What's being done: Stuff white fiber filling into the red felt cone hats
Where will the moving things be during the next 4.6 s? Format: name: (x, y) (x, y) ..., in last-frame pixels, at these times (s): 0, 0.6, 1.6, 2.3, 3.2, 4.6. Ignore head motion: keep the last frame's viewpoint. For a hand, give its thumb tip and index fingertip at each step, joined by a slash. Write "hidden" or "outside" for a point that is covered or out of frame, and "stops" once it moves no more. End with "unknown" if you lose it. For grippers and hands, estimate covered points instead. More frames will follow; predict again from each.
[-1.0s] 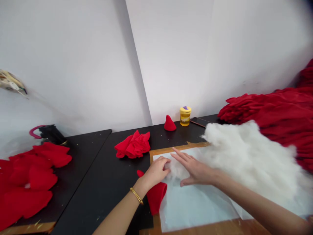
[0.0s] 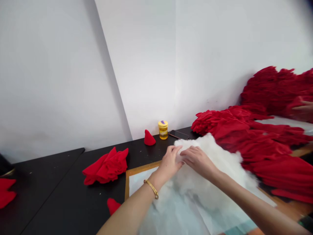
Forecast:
red felt cone hat: (114, 206) (114, 206) (114, 206) (114, 206) (114, 206) (129, 222)
wad of white fiber filling: (165, 195) (165, 195) (146, 191) (158, 197) (151, 194) (144, 195)
left hand: (182, 163)/(181, 149) (163, 158)/(161, 156) (142, 183)/(144, 186) (156, 187)/(160, 181) (146, 196)/(153, 187) (133, 213)/(137, 200)
right hand: (186, 158)/(182, 156) (199, 166)/(192, 162) (164, 185)/(157, 187) (161, 209)/(154, 168) (153, 203)/(150, 186) (147, 196)/(148, 195)

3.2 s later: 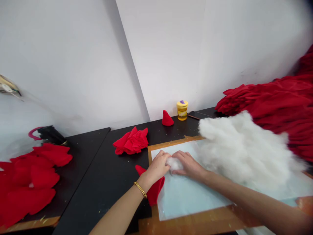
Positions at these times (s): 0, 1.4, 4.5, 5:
red felt cone hat: (154, 188) (155, 182) hidden (167, 171)
wad of white fiber filling: (174, 164) (167, 164) hidden (185, 192)
left hand: (167, 166)/(173, 160) (158, 176)/(161, 168) unknown
right hand: (173, 172)/(170, 159) (168, 166)/(169, 166) (187, 182)/(182, 165) (180, 188)/(174, 180)

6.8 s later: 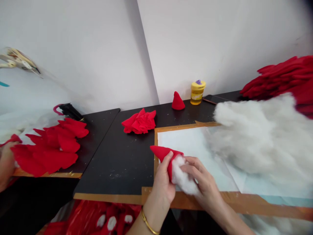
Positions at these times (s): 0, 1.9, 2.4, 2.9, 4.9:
red felt cone hat: (166, 157) (180, 169) (183, 168) (174, 159) (176, 156)
left hand: (172, 152)/(175, 153) (186, 156)/(168, 138) (192, 167)/(181, 153) (178, 151)/(174, 149) (179, 157)/(166, 142)

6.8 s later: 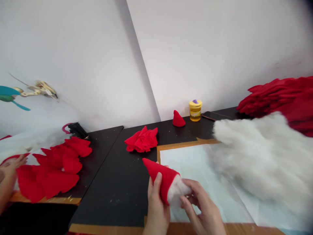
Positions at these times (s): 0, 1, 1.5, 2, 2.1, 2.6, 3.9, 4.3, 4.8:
red felt cone hat: (161, 177) (164, 176) (162, 176) (167, 181) (162, 179) (162, 181) (171, 179) (172, 185) (164, 173)
right hand: (185, 198)/(181, 185) (180, 191)/(173, 185) (179, 197)/(172, 184) (175, 187)/(172, 192) (176, 187)/(172, 187) (177, 203)/(171, 208) (168, 190)/(164, 163) (181, 189)/(173, 172) (182, 191)/(170, 181)

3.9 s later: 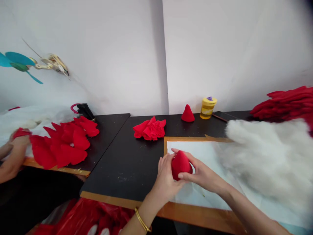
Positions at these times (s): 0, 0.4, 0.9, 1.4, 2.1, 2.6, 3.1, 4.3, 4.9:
red felt cone hat: (181, 165) (179, 171) (172, 159) (167, 161) (167, 166) (144, 164) (145, 173) (147, 166) (140, 163)
wad of white fiber filling: hidden hidden hidden hidden hidden (157, 168) (158, 184) (156, 170) (155, 169)
left hand: (187, 180)/(178, 157) (178, 179)/(173, 155) (178, 166)/(163, 151) (167, 156)/(158, 149) (163, 166)/(164, 157) (144, 157)/(155, 157) (149, 173)/(154, 165) (152, 163)/(158, 159) (151, 160)/(153, 156)
right hand: (180, 173)/(175, 150) (187, 175)/(181, 160) (189, 177)/(178, 167) (186, 172)/(182, 175) (174, 174)/(171, 175) (163, 177)/(157, 176) (159, 189)/(156, 175) (168, 177)/(164, 167) (184, 171)/(185, 174)

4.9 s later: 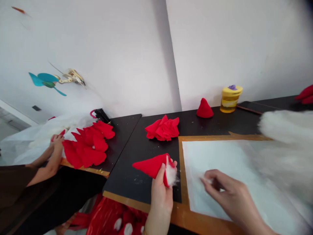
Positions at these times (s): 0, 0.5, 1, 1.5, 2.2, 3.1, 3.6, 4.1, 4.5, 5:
red felt cone hat: (155, 167) (169, 170) (154, 167) (181, 177) (185, 181) (170, 187) hidden hidden hidden hidden
wad of white fiber filling: (171, 173) (185, 175) (168, 172) (196, 200) (187, 190) (172, 211) hidden hidden hidden hidden
red felt cone hat: hidden hidden hidden hidden hidden hidden hidden (175, 126) (190, 154) (186, 167)
small white fiber tuft: (205, 181) (225, 129) stops
small white fiber tuft: hidden hidden (214, 175) (229, 137) hidden hidden hidden hidden hidden hidden
left hand: (166, 163)/(167, 159) (179, 168)/(188, 165) (163, 164)/(168, 160) (191, 181)/(193, 174) (179, 190)/(180, 183) (160, 190)/(158, 182) unknown
right hand: (206, 178)/(207, 181) (189, 183)/(183, 187) (215, 175)/(216, 178) (197, 181)/(182, 168) (192, 178)/(192, 178) (182, 197)/(186, 210) (179, 160)/(178, 163) (177, 124)/(178, 125) (202, 160)/(207, 167) (215, 122)/(218, 119)

